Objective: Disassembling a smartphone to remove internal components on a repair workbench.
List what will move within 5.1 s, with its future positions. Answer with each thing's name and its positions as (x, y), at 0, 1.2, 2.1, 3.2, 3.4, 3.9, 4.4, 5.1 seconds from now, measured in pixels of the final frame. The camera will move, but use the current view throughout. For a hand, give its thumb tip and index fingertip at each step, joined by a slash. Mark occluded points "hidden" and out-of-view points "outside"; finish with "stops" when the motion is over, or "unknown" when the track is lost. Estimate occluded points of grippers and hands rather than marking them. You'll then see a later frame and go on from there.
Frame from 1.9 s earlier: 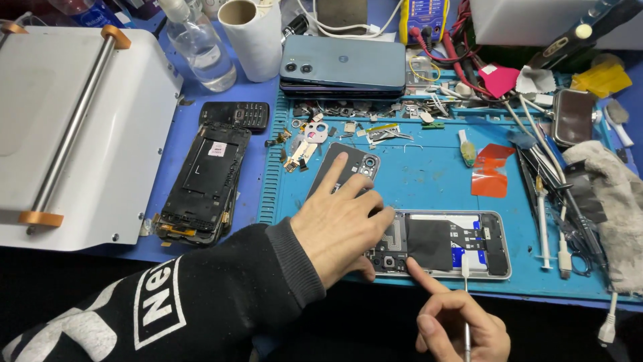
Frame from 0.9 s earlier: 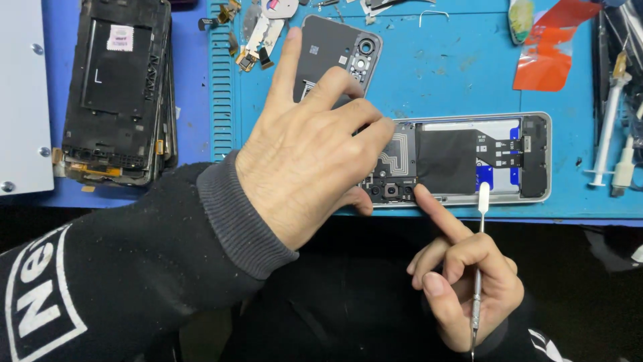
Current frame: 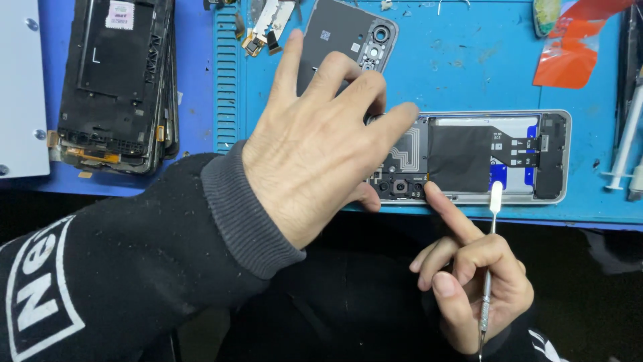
metal pry tool: (488, 274) hidden (471, 65) (430, 40) (514, 31) (516, 94) (481, 88) (494, 46)
left hand: (368, 195)/(400, 112) (367, 215)/(362, 182) (343, 191)/(355, 185) (349, 197)/(359, 189) (347, 198)/(357, 190) (350, 191)/(357, 187) (350, 190)/(357, 189) (351, 197)/(360, 190)
right hand: (445, 267)/(462, 272) outside/(636, 71) (420, 87)/(434, 75) (413, 84)/(417, 81) (457, 63)/(447, 67) (456, 107)/(444, 111) (424, 102)/(437, 83) (443, 77)/(454, 72)

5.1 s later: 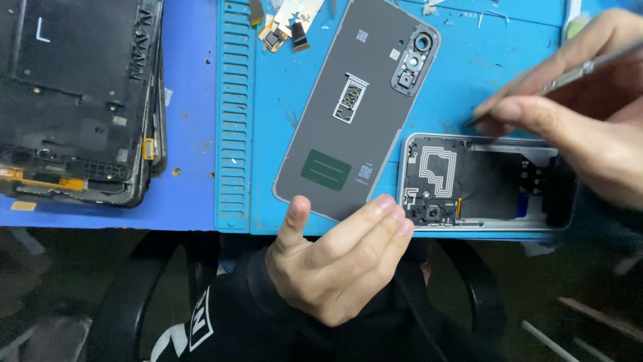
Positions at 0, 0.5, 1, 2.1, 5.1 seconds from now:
metal pry tool: (575, 74) (567, 106) (518, 60) hidden hidden
left hand: (392, 234)/(404, 226) (389, 231)/(399, 224) (393, 232)/(405, 223) (392, 232)/(403, 224) (392, 276)/(421, 275)
right hand: (502, 97)/(516, 94) (488, 118)/(514, 110) (471, 104)/(479, 97) (595, 105)/(569, 120) unknown

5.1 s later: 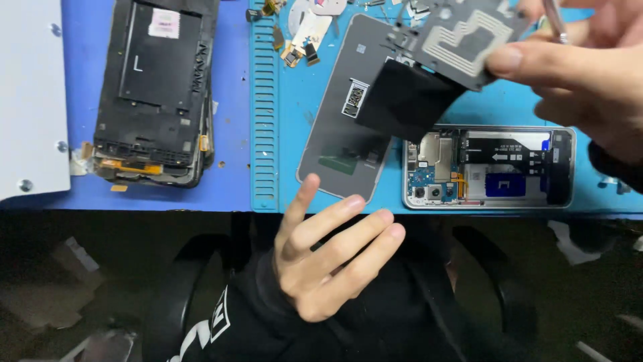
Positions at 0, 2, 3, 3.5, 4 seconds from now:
metal pry tool: hidden hidden (502, 219) (492, 225) (533, 239)
left hand: (381, 239)/(401, 230) (439, 225)/(422, 132) (441, 230)/(422, 113) (436, 233)/(430, 115) (436, 238)/(422, 122)

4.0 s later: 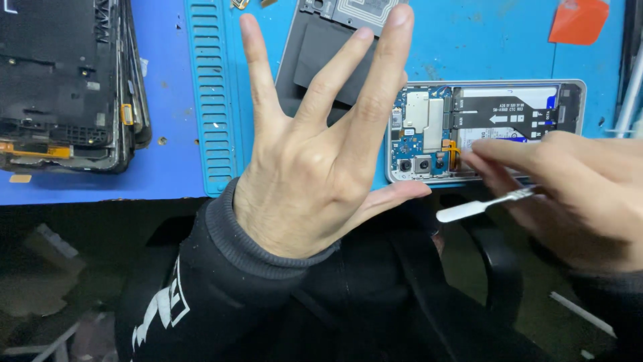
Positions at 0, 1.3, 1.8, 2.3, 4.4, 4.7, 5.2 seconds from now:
metal pry tool: (524, 193) (474, 178) (566, 114) (632, 68) (605, 93) stops
left hand: (415, 196)/(396, 49) (423, 188)/(404, 45) (417, 183)/(425, 40) (419, 171)/(430, 49) (449, 186)/(425, 74) (413, 203)/(399, 70) (410, 191)/(408, 70)
right hand: (482, 161)/(483, 136) (474, 187)/(481, 160) unknown

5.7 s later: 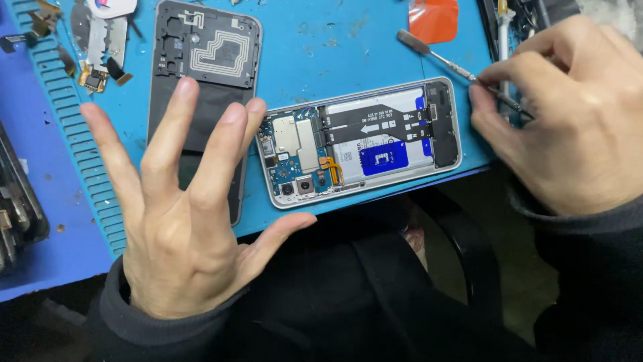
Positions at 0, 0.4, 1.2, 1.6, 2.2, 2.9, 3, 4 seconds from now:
metal pry tool: (477, 81) (598, 126) (546, 137) (540, 131) (535, 133) (554, 219) (552, 232) (550, 132)
left hand: (306, 222)/(235, 125) (369, 248)/(370, 216) (404, 184)/(419, 157) (404, 181)/(416, 158) (400, 184)/(414, 161) (404, 184)/(420, 161) stops
right hand: (491, 94)/(503, 81) (588, 106)/(551, 132) (501, 139)/(523, 145) (496, 144)/(517, 131) (483, 148)/(495, 135) (512, 198)/(478, 174) (506, 196)/(486, 178) (497, 148)/(506, 137)

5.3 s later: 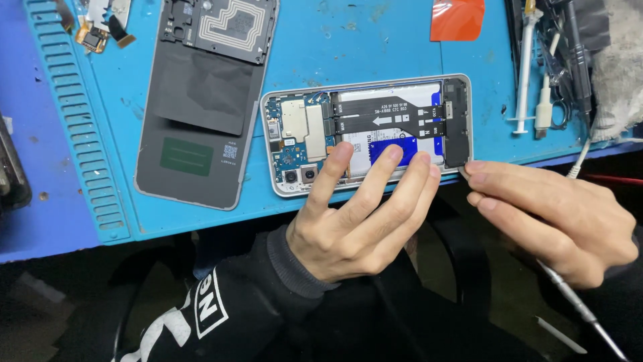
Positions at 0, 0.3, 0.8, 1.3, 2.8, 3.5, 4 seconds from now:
metal pry tool: (548, 269) (604, 169) (557, 231) (553, 239) (584, 138) (537, 102) (513, 125)
opened smartphone body: (367, 135) (367, 135) (367, 135) (367, 135) (382, 176) (373, 192) (379, 190)
left hand: (412, 195)/(433, 171) (411, 191)/(431, 167) (412, 184)/(434, 156) (352, 195)/(351, 118) (341, 268)/(358, 275) (392, 229)/(411, 201) (367, 202)/(373, 189)
right hand: (493, 218)/(484, 191) (554, 157)/(545, 163) (514, 237)/(528, 197) (485, 207)/(508, 185) (497, 122)/(540, 105) (473, 88)/(506, 79) (465, 98)/(464, 123)

